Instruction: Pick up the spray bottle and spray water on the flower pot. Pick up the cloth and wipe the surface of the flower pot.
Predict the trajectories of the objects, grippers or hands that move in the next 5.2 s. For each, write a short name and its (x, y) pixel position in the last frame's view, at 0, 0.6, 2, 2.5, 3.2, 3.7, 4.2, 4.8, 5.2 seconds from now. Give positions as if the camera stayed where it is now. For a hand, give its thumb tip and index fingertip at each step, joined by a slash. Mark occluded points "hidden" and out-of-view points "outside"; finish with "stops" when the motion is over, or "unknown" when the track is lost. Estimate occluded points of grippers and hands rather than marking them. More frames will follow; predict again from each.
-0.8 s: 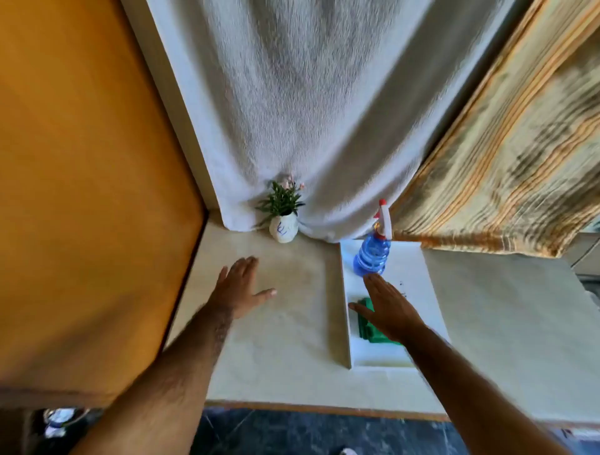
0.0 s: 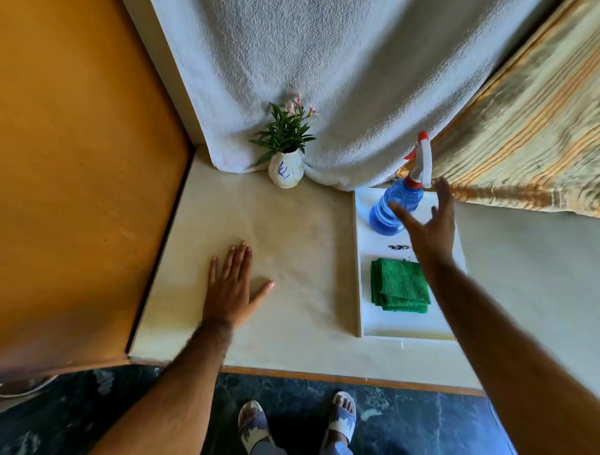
blue spray bottle with red and white trigger: (402, 196) (399, 194) (320, 231) (401, 189) (403, 198) stops
folded green cloth: (400, 285) (400, 285) (400, 285) (400, 285) (400, 285) (395, 279) (272, 199) (275, 185) (269, 200)
right hand: (393, 204)/(435, 184) (396, 175)/(398, 169) (305, 199)/(302, 198) (403, 158)/(407, 151) (388, 227)/(417, 210) (408, 298)/(393, 266) (277, 209)/(265, 200) (282, 197)/(267, 191) (284, 208)/(261, 202)

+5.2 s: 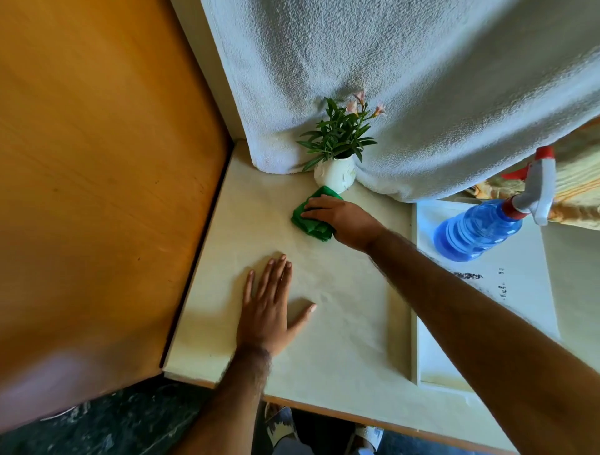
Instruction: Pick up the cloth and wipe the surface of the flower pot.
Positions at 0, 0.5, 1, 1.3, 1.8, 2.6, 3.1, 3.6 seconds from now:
folded green cloth: (318, 214) (323, 193) (321, 207) (344, 192) (332, 216) (322, 195) (333, 196) (320, 218)
right hand: (333, 221)/(307, 213) (329, 208)/(310, 199) (323, 218)/(308, 212) (344, 203)/(328, 198) (338, 224)/(320, 218) (325, 209)/(310, 205) (331, 212)/(317, 203) (344, 224)/(311, 208)

